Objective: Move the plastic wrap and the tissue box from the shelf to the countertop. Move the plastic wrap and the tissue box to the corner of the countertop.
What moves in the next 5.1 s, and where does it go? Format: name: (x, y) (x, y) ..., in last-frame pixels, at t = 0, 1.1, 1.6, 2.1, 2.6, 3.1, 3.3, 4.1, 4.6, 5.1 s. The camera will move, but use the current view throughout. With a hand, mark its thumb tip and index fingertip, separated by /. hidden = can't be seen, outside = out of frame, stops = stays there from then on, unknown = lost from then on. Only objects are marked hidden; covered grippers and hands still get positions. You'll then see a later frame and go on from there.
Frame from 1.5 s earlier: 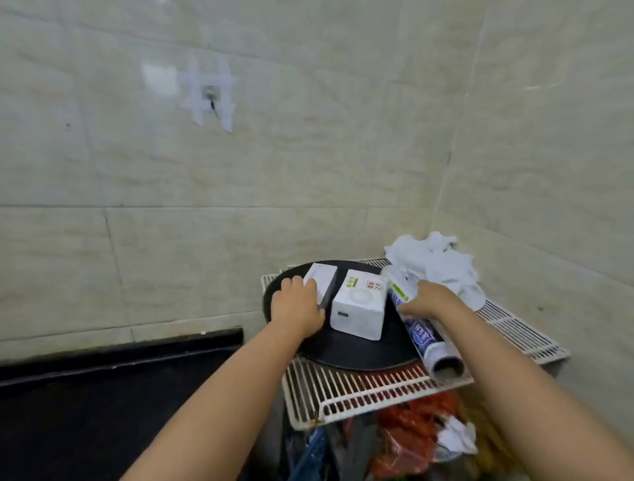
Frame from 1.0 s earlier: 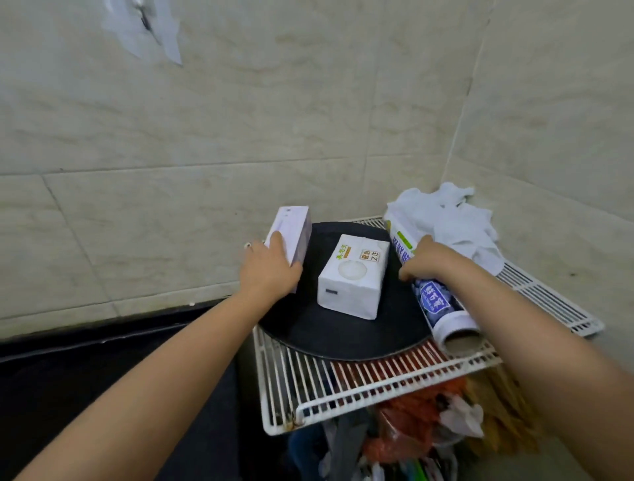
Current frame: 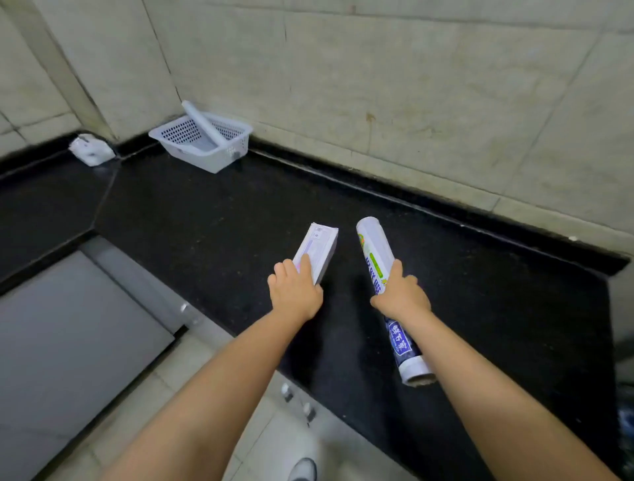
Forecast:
white and lilac cardboard box: (313, 256) (297, 254) (297, 254) (297, 254) (297, 254) (297, 254) (297, 254) (264, 238) (85, 204) (29, 198)
thick plastic wrap roll: (391, 300) (350, 287) (350, 287) (350, 287) (350, 287) (350, 287) (350, 287) (331, 272) (155, 211) (107, 196)
printed plastic wrap sleeve: (390, 303) (348, 288) (348, 288) (348, 288) (348, 288) (348, 288) (348, 288) (330, 276) (155, 215) (110, 199)
full white tissue pack: outside outside outside outside outside (390, 271) (388, 274) (386, 269) hidden hidden
left hand: (314, 281)/(300, 254) outside outside outside (515, 268)/(477, 242) (295, 269)/(283, 253) (300, 269)/(288, 246) (265, 253)/(249, 236) (85, 218)/(69, 206) (35, 208)/(21, 203)
right hand: (373, 300)/(396, 264) outside outside outside outside (374, 281)/(398, 256) (373, 283)/(396, 260) (312, 276)/(330, 238) (142, 220)/(148, 183) (103, 204)/(98, 177)

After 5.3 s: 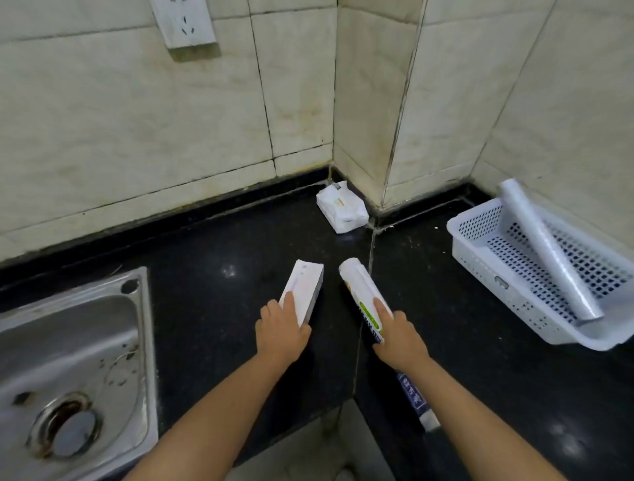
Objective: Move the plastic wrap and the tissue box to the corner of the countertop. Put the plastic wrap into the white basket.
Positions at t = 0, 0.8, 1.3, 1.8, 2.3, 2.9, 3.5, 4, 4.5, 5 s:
white and lilac cardboard box: (300, 295) (306, 291) (306, 291) (306, 291) (306, 291) (303, 296) (392, 216) (569, 257) (623, 249) (604, 250)
thick plastic wrap roll: (384, 332) (385, 318) (448, 300) (550, 207) (531, 244) (539, 238) stops
printed plastic wrap sleeve: (386, 339) (387, 345) (385, 340) (399, 343) (399, 343) (382, 333) (394, 343) stops
left hand: (305, 320)/(287, 293) (348, 310)/(360, 298) (350, 302)/(361, 299) (471, 245)/(471, 233) (445, 256)/(462, 232) (308, 322)/(284, 303) (367, 237)/(375, 193) (504, 274)/(523, 230) (542, 271)/(560, 221) (536, 271)/(556, 216)
right hand: (374, 344)/(376, 294) (379, 331)/(396, 305) (430, 304)/(447, 288) (532, 212)/(551, 195) (515, 256)/(541, 237) (346, 306)/(348, 292) (429, 223)/(446, 211) outside outside outside

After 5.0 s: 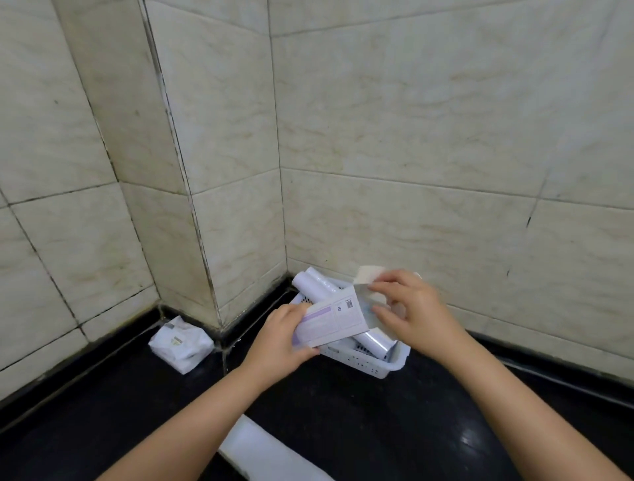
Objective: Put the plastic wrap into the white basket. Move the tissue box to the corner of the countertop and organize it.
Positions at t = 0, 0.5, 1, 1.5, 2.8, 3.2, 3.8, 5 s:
white and lilac cardboard box: (333, 318) (321, 329) (320, 339) (303, 341) (308, 410) (297, 407) stops
folded clear bags with blue strip: hidden (358, 323) (351, 333) hidden (327, 335) (331, 337) (327, 333) (327, 333)
left hand: (320, 342)/(315, 300) (310, 355)/(305, 307) (302, 359)/(303, 318) (284, 349)/(286, 318) (277, 398)/(285, 366) (268, 402)/(271, 372) outside/(571, 458) outside
right hand: (372, 305)/(363, 281) (346, 332)/(356, 297) (346, 329)/(341, 311) (323, 354)/(320, 350) (342, 339)/(343, 344) (347, 344)/(356, 353) outside outside

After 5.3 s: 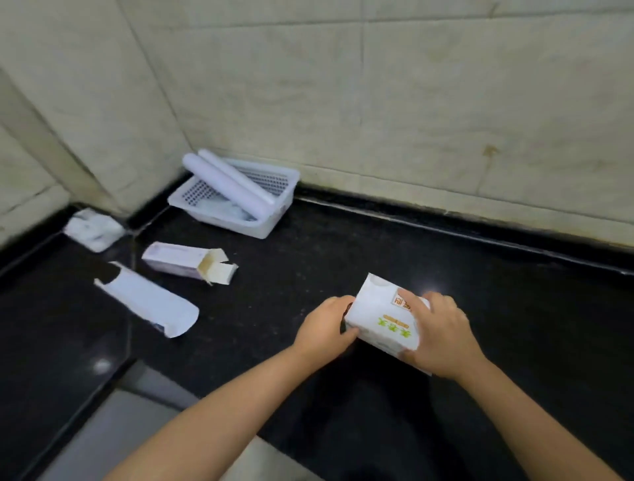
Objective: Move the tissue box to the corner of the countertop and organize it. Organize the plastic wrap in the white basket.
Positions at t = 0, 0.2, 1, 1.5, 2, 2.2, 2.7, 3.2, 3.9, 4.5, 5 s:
full white tissue pack: (389, 321) (255, 315) (64, 243) (128, 237) (96, 240) (85, 231) (85, 228) (91, 229) stops
crumpled white tissue pack: (94, 230) (94, 230) (94, 230) (92, 226) (40, 250) (35, 260) (64, 256) stops
folded clear bags with blue strip: (220, 208) (220, 208) (220, 208) (220, 208) (220, 208) (220, 208) (220, 208) (220, 208) (213, 209) (226, 217) (239, 213)
small bundle of folded clear bags: hidden hidden hidden hidden hidden hidden hidden hidden hidden (208, 205) (231, 218)
left hand: (359, 325)/(361, 302) (238, 323)/(239, 301) (7, 308)/(12, 297) (96, 238)/(92, 228) (26, 272)/(19, 276) (25, 291)/(17, 292) (63, 267)/(64, 266) (150, 234)/(155, 230) (181, 231)/(186, 214) (180, 216)/(182, 212) (217, 210)/(231, 204)
right hand: (390, 350)/(398, 289) (265, 340)/(269, 280) (66, 259)/(84, 222) (123, 251)/(133, 222) (83, 244)/(98, 219) (66, 236)/(78, 212) (92, 234)/(91, 224) (197, 211)/(200, 208) (210, 205)/(212, 193) (217, 215)/(217, 216) (228, 214)/(238, 210)

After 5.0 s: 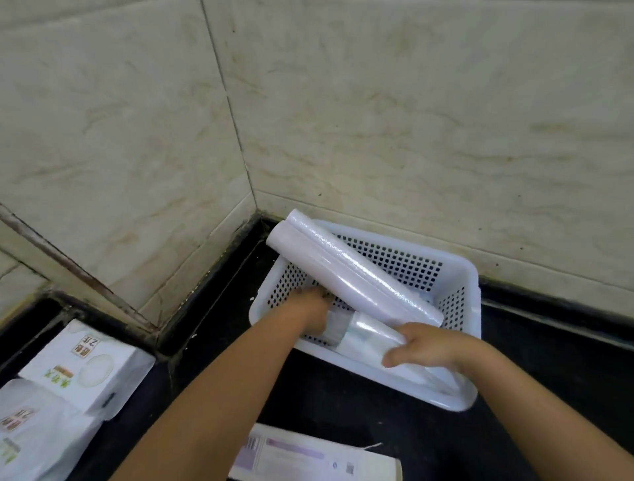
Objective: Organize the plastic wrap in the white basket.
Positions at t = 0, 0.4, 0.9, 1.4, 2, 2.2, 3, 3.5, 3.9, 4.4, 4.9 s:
thick plastic wrap roll: (352, 281) (352, 281) (352, 281) (352, 281) (352, 281) (352, 281) (355, 281) (389, 242) (354, 266) (319, 236) (319, 236)
thin plastic wrap roll: (367, 266) (367, 266) (367, 266) (367, 266) (367, 266) (367, 266) (367, 266) (368, 282) (359, 296) (344, 286) (344, 286)
white perforated plastic basket: (369, 310) (369, 310) (369, 310) (369, 310) (369, 310) (369, 310) (369, 310) (369, 310) (369, 310) (351, 318) (302, 285)
folded clear bags with blue strip: (391, 352) (394, 370) (391, 366) (329, 354) (341, 357) (339, 353) (327, 345) stops
small bundle of folded clear bags: (335, 324) (323, 333) (309, 287) (318, 324) hidden hidden hidden hidden hidden hidden hidden
left hand: (317, 316)/(329, 297) (302, 326)/(303, 323) (274, 293)/(272, 298) (285, 317)/(295, 317) (305, 324)/(310, 319) (309, 323)/(319, 311) (286, 287)/(292, 279) (337, 266)/(355, 245) (327, 287)/(343, 262) (303, 341)/(284, 327) (268, 324)/(259, 291)
right hand: (377, 359)/(369, 330) (376, 384)/(371, 355) (370, 371)/(368, 320) (336, 341)/(325, 331) (364, 347)/(370, 375) (368, 354)/(369, 366) (368, 319)/(381, 286) (413, 285)/(424, 249) (390, 292)/(391, 264) (433, 342)/(437, 311) (375, 289)/(385, 269)

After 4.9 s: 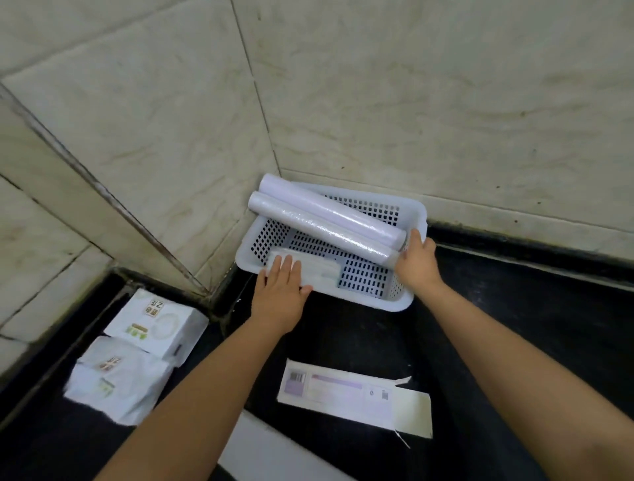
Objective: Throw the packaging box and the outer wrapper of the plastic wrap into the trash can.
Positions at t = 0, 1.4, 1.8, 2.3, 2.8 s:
white perforated plastic basket: (333, 246) outside hidden hidden hidden
left hand: (305, 283)/(294, 257) outside unknown

